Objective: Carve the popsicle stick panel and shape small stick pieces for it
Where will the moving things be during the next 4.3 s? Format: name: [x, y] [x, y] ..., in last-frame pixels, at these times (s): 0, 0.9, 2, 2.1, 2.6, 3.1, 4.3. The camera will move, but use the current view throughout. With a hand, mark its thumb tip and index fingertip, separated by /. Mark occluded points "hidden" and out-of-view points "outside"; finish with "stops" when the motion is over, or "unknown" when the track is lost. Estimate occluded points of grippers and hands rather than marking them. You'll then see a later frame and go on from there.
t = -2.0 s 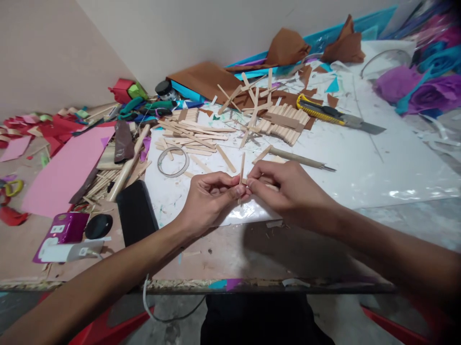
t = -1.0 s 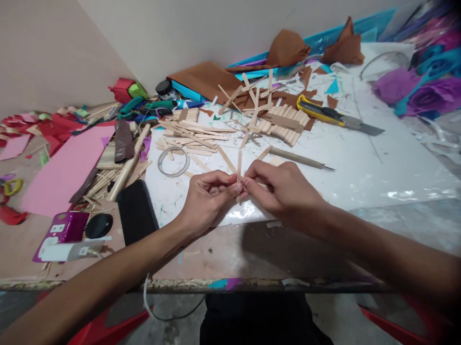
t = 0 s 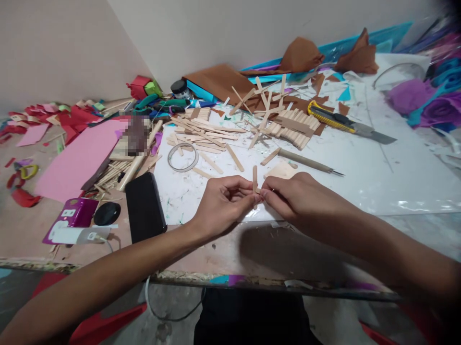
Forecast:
short notched popsicle stick: [255, 184] [258, 182] [263, 186] [265, 178] [259, 179] [256, 181] [262, 177]
thin popsicle stick piece: [257, 185] [256, 186] [254, 182] [254, 178] [250, 182] [249, 183] [244, 190]
left hand: [267, 199]/[260, 194] [263, 196]/[259, 181] [263, 193]/[260, 187] [261, 190]/[258, 188] [263, 191]/[258, 192] [259, 190]/[248, 194] [263, 199]/[259, 196]
right hand: [264, 194]/[272, 206] [265, 189]/[269, 200] [269, 180]/[268, 189] [271, 176]/[271, 187] [265, 185]/[263, 192] [265, 186]/[259, 192] [261, 191]/[261, 196]

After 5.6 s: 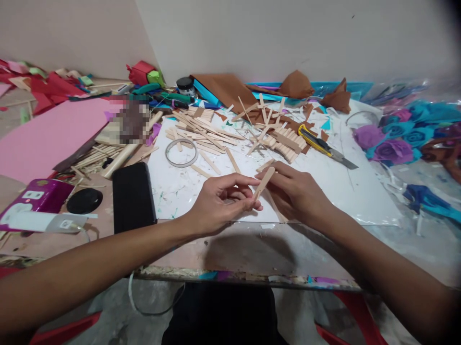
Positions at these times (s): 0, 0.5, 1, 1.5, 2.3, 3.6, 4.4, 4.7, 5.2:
short notched popsicle stick: [264, 185] [256, 175] [247, 171] [237, 167] [238, 169] [247, 170] [249, 168] [259, 185] [238, 165]
thin popsicle stick piece: hidden [245, 181] [254, 178] [293, 140] [268, 163] [261, 183] [263, 186] [266, 185] [271, 184]
left hand: [261, 204]/[260, 185] [260, 195]/[253, 176] [252, 190]/[245, 165] [248, 174]/[240, 178] [249, 175]/[240, 183] [248, 187]/[247, 170] [248, 190]/[254, 175] [252, 199]/[260, 183] [242, 178]/[241, 164]
right hand: [265, 188]/[257, 185] [265, 188]/[258, 185] [273, 182]/[268, 184] [297, 151]/[296, 153] [276, 179]/[271, 178] [271, 192]/[260, 184] [262, 196]/[266, 193] [261, 193]/[265, 192] [281, 194]/[281, 196]

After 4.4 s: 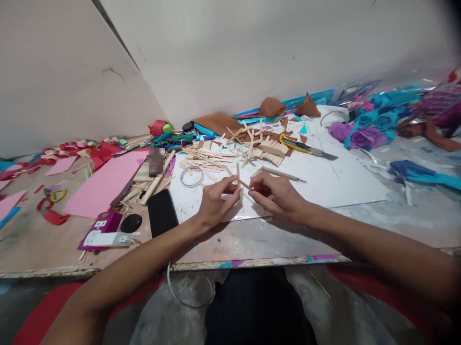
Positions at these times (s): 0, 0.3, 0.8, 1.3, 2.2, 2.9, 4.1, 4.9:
short notched popsicle stick: [238, 176] [249, 187] [232, 176] [232, 178] hidden hidden [264, 205] hidden
thin popsicle stick piece: [246, 185] [246, 184] [247, 182] [250, 171] [243, 183] stops
popsicle stick panel: [273, 198] [273, 198] [273, 198] [273, 198] [273, 198] [254, 203] [264, 214] [268, 215]
left hand: [241, 193]/[243, 180] [247, 199]/[249, 185] [237, 185]/[235, 175] [235, 183]/[231, 167] [240, 195]/[240, 197] [249, 206]/[245, 208] [256, 243]/[270, 216] [261, 236]/[274, 213]
right hand: [251, 194]/[253, 191] [251, 193]/[253, 191] [262, 189]/[260, 190] [266, 165]/[259, 168] [268, 181]/[259, 176] [262, 178]/[259, 174] [271, 158]/[279, 160] [295, 147]/[289, 186]

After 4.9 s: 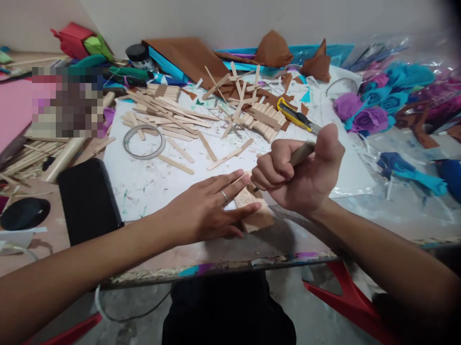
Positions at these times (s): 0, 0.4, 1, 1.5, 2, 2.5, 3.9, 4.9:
wooden-handled carving tool: [293, 161] [291, 167] [294, 167] [290, 174] [286, 194] [379, 164] hidden [294, 174]
left hand: [240, 231]/[260, 206] [239, 237]/[255, 208] [241, 246]/[262, 214] [241, 242]/[261, 214] [242, 240]/[262, 215] [243, 240]/[264, 215] [244, 244]/[261, 214] [244, 243]/[267, 213]
right hand: [355, 104]/[300, 179] [306, 124]/[306, 182] [301, 129]/[305, 183] [273, 129]/[301, 183] [304, 185]/[294, 202] [423, 108]/[350, 184] unknown

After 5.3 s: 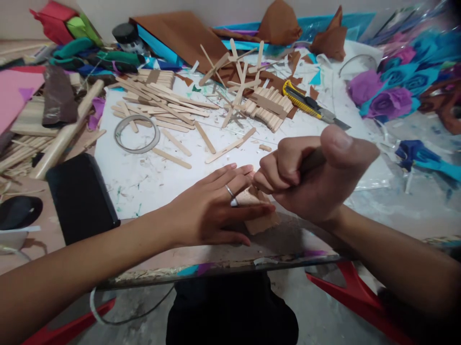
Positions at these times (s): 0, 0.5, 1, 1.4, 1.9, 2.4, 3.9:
wooden-handled carving tool: [306, 164] [305, 167] [292, 170] [381, 143] [311, 165] [309, 168] [370, 153]
right hand: [313, 109]/[312, 183] [307, 125]/[307, 188] [306, 141]/[289, 189] unknown

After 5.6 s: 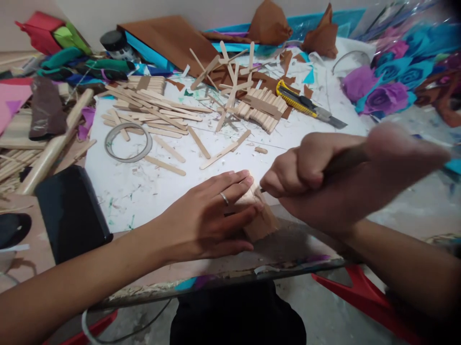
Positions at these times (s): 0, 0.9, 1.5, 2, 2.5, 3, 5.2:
wooden-handled carving tool: hidden [298, 173] [339, 169] [319, 173] [373, 152] [346, 146] [254, 198]
left hand: [248, 248]/[260, 212] [249, 247]/[261, 208] [245, 258]/[260, 213] [247, 259]/[262, 214] [244, 254]/[262, 213] [242, 230]/[247, 204] [237, 209]/[244, 202]

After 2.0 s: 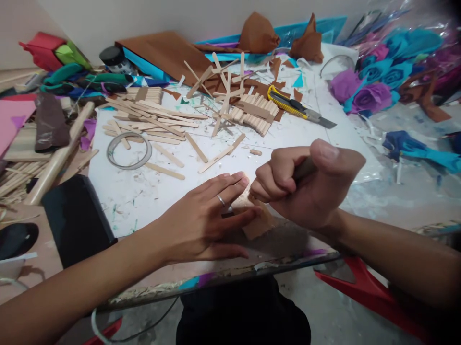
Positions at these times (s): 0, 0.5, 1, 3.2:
wooden-handled carving tool: [299, 172] [337, 154] [315, 149] [249, 198]
left hand: [246, 256]/[258, 213] [243, 251]/[258, 212] [240, 229]/[244, 204] [234, 210]/[240, 203]

